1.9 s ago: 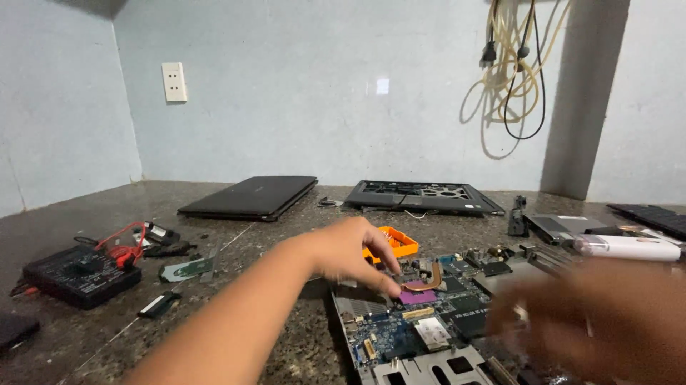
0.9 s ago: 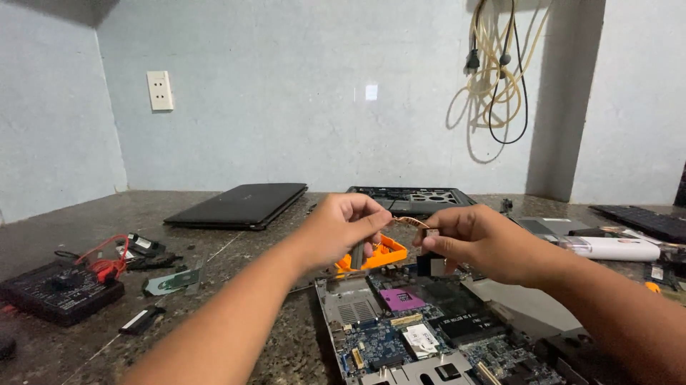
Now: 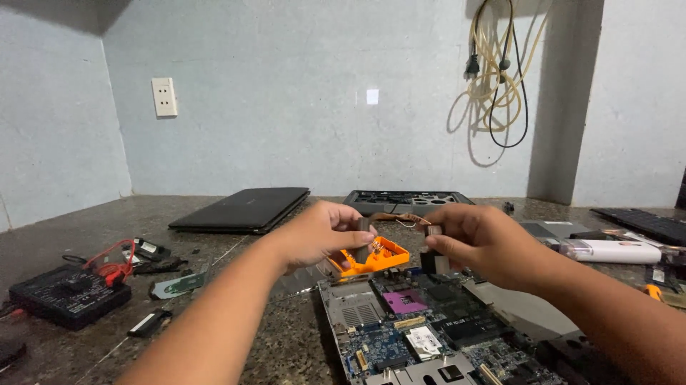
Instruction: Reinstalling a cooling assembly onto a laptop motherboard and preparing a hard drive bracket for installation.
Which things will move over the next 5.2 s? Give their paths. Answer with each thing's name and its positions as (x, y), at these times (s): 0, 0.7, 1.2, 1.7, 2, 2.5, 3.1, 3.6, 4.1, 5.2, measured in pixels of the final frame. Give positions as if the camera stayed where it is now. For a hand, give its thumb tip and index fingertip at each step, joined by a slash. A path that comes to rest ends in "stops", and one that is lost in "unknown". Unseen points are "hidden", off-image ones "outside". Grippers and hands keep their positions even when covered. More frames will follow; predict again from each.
curved copper heatsink with metal plate: (403, 219) (406, 221) (402, 225) (390, 273) (392, 245) (407, 212) (426, 220) (383, 229) (399, 209) (399, 224)
left hand: (372, 238)/(373, 233) (373, 246)/(368, 234) (380, 229)/(372, 230) (375, 254)/(369, 267) (368, 234)/(373, 230) (370, 219)/(371, 207) (413, 236)/(411, 190) (408, 223)/(423, 213) (365, 195)/(384, 209) (410, 279)/(414, 259)
right hand: (431, 243)/(418, 225) (434, 248)/(421, 211) (430, 260)/(426, 247) (432, 306)/(409, 295) (427, 291)/(402, 266) (429, 254)/(422, 251) (446, 219)/(447, 207) (425, 237)/(414, 230) (437, 235)/(432, 243) (457, 196)/(442, 193)

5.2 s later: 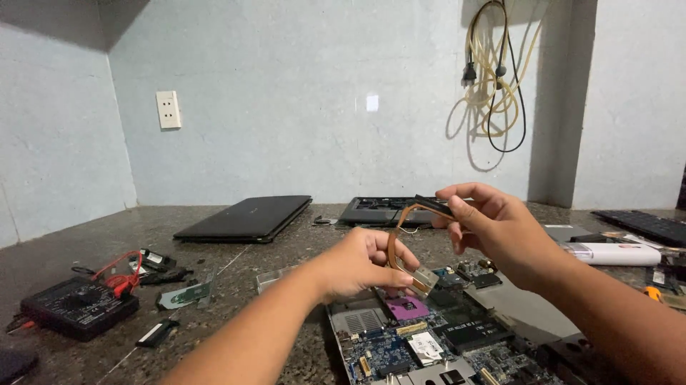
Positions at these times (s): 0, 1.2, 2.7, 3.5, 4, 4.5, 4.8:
curved copper heatsink with metal plate: (398, 229) (399, 211) (397, 235) (230, 261) (222, 262) stops
left hand: (410, 284)/(414, 263) (363, 224)/(374, 214) (408, 287)/(422, 262) (226, 260)/(217, 264) (249, 235)/(235, 235) (342, 228)/(319, 244) (346, 235)/(331, 251)
right hand: (454, 201)/(439, 198) (441, 236)/(425, 234) (452, 210)/(452, 178) (471, 201)/(466, 189) outside (658, 243)/(650, 227) (644, 249)/(629, 245)

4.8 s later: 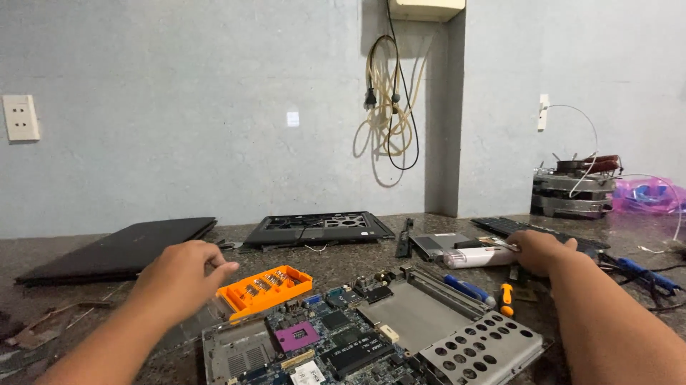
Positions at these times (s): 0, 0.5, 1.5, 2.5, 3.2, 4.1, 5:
copper heatsink with white label and black fins: (522, 246) (502, 227) (307, 300) (307, 315) (308, 325) stops
left hand: (237, 264)/(217, 285) (242, 266)/(228, 285) (252, 322)/(267, 298) (250, 332)/(268, 310) (246, 327)/(277, 315) (245, 331)/(271, 319) (247, 333)/(270, 319)
right hand: (517, 250)/(506, 247) (510, 239)/(511, 223) (324, 314)/(321, 290) (326, 330)/(314, 329) (337, 348)/(333, 341) (356, 336)/(345, 328) (346, 338)/(343, 336)

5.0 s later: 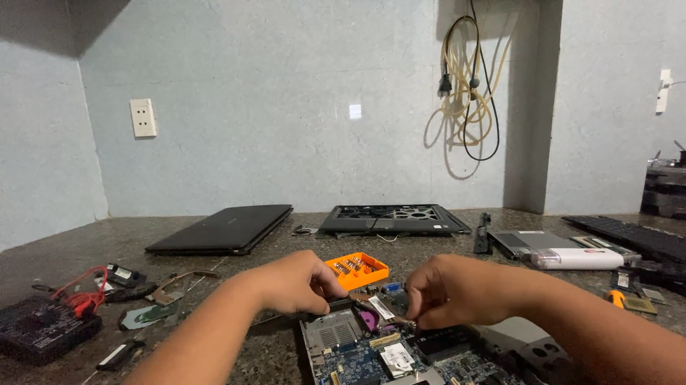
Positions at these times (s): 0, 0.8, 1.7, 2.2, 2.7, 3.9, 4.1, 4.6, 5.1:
blue-handled screwdriver: (563, 291) (563, 291) (563, 291) (563, 291) (561, 291) (421, 217) (409, 196) (405, 206) (502, 121)
metal screwdriver shaft: hidden hidden hidden hidden hidden (398, 289) (394, 276) (385, 265) (353, 268)
left hand: (326, 310)/(345, 300) (328, 313)/(346, 300) (328, 287)/(335, 279) (331, 288)/(336, 281) (332, 291)/(337, 281) (364, 299)/(367, 301) (354, 295)/(366, 299) (381, 285)/(383, 295) (358, 272)/(362, 277)
right hand: (418, 326)/(415, 324) (420, 326)/(419, 329) (565, 270)/(604, 279) (573, 296)/(592, 302) (569, 287)/(597, 297) (429, 196)/(415, 186) (413, 176)/(406, 175) (407, 184)/(418, 194) (524, 117)/(514, 121)

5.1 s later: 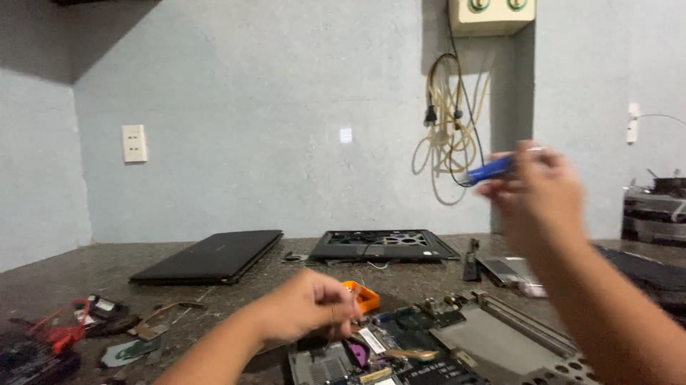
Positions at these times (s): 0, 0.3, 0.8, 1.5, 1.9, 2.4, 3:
blue-handled screwdriver: (497, 169) (431, 225) (399, 263) (405, 266) (409, 275) (414, 289) (416, 292)
metal screwdriver shaft: (353, 303) (331, 260) (333, 254) (348, 262) (358, 276) (369, 286) (371, 293)
left hand: (357, 307)/(362, 312) (330, 260)/(331, 252) (314, 251)/(303, 248) (328, 266)/(331, 254) (341, 284)/(348, 272) (324, 299)/(346, 298) (335, 298)/(363, 295)
right hand: (514, 156)/(505, 159) (438, 240)/(463, 241) (402, 278)/(425, 275) (400, 281)/(403, 266) (408, 278)/(400, 273) (408, 301)/(398, 288) (403, 307)/(392, 285)

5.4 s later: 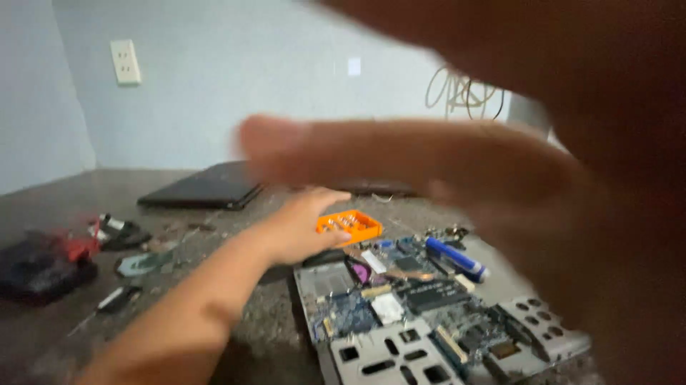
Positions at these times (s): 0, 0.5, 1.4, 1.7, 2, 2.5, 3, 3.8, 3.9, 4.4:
copper heatsink with white label and black fins: (374, 263) (374, 263) (392, 275) (394, 276) (399, 274) stops
blue-handled screwdriver: (456, 258) (456, 258) (444, 185) (459, 151) (475, 150) (453, 175) (438, 177) (432, 182) (430, 183) (437, 185)
metal screwdriver shaft: hidden hidden (399, 187) (393, 191) (429, 221) (423, 247) (418, 250) (416, 253) stops
left hand: (346, 237)/(346, 198) (342, 246)/(351, 244) (387, 277)/(380, 280) (383, 281)/(378, 276) (388, 280)/(381, 276) (388, 277)/(389, 261) (388, 276)/(390, 260) (385, 274)/(390, 260) stops
right hand: (650, 226)/(520, 37) (418, 234)/(426, 225) (451, 187)/(453, 167) (457, 157)/(468, 137) (467, 145)/(460, 135) (440, 168)/(437, 149) (419, 180)/(433, 158) (431, 152)/(410, 133) (418, 161)/(414, 132) (421, 160)/(436, 140)

